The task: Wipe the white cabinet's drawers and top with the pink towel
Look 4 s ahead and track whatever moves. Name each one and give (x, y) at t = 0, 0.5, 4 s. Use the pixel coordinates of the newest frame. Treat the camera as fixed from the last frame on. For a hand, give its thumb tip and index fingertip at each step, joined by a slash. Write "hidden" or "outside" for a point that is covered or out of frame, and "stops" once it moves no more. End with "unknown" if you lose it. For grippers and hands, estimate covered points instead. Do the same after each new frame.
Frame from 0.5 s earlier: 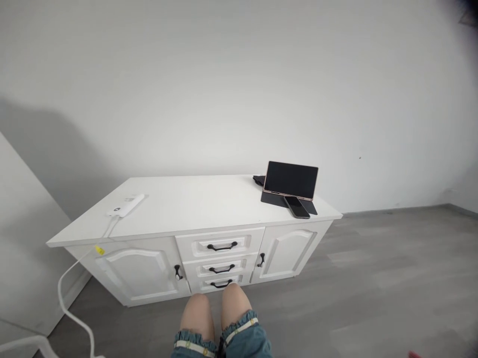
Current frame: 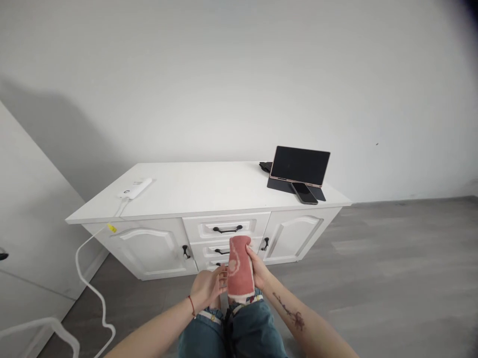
pink towel: (240, 268) (266, 301) (226, 258)
white drawer with black handle: (224, 250) (226, 250) (226, 298)
right hand: (245, 246)/(236, 254) (268, 294)/(260, 297) (229, 266)/(222, 262)

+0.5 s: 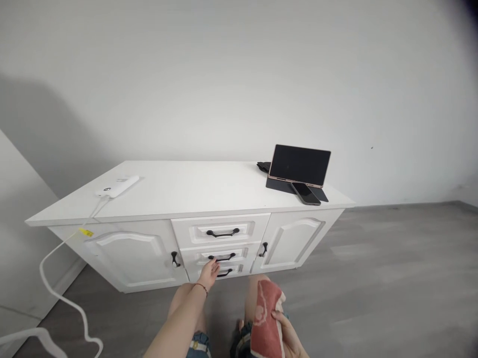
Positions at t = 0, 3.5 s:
pink towel: (267, 318) (220, 267)
white drawer with black handle: (221, 257) (220, 315)
left hand: (217, 257)/(215, 257) (220, 326)/(216, 325)
right hand: (270, 310)/(260, 313) (223, 275)/(216, 270)

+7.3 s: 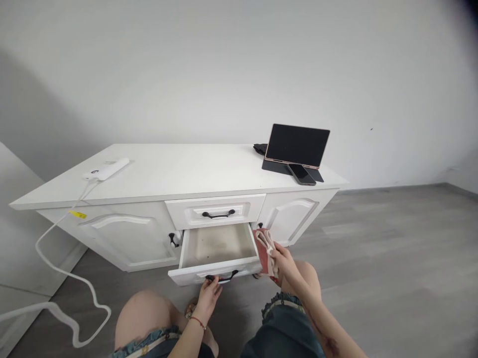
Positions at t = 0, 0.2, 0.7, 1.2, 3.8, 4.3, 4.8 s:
pink towel: hidden (255, 247) (232, 256) (207, 265) hidden hidden (240, 262)
white drawer with black handle: (220, 272) (218, 265) (219, 264) (219, 263) (218, 243) (218, 235) (218, 233)

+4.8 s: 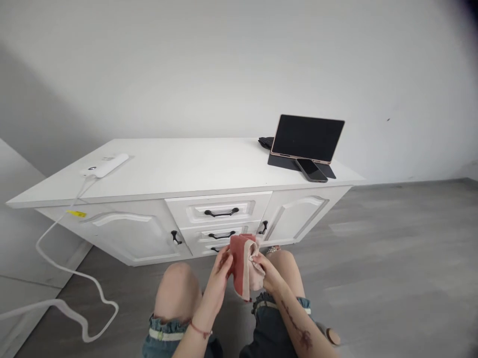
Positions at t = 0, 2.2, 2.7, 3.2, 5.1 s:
pink towel: (243, 265) hidden hidden (233, 272) (273, 320)
white drawer with black handle: (221, 211) (221, 211) (221, 211) (221, 211) (223, 240)

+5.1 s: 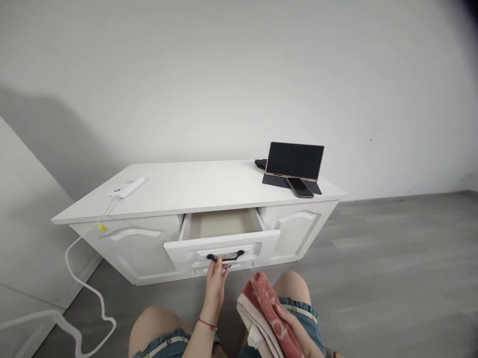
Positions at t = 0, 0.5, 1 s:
pink towel: (266, 316) (269, 242) (240, 255)
white drawer with black handle: (225, 252) (228, 274) (228, 282)
left hand: (221, 257)/(219, 260) (224, 282)/(221, 279) (221, 292)/(222, 288)
right hand: (274, 300)/(261, 306) (265, 227)/(257, 235) (245, 256)/(243, 251)

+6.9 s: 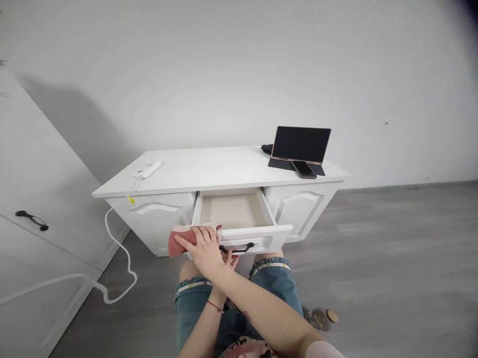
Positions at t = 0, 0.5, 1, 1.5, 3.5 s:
pink towel: (187, 240) (189, 241) (241, 236) (280, 238) (194, 259)
right hand: (189, 247)/(178, 234) (193, 247)/(188, 233) (246, 240)/(237, 230) (280, 245)/(278, 236) (193, 264)/(187, 261)

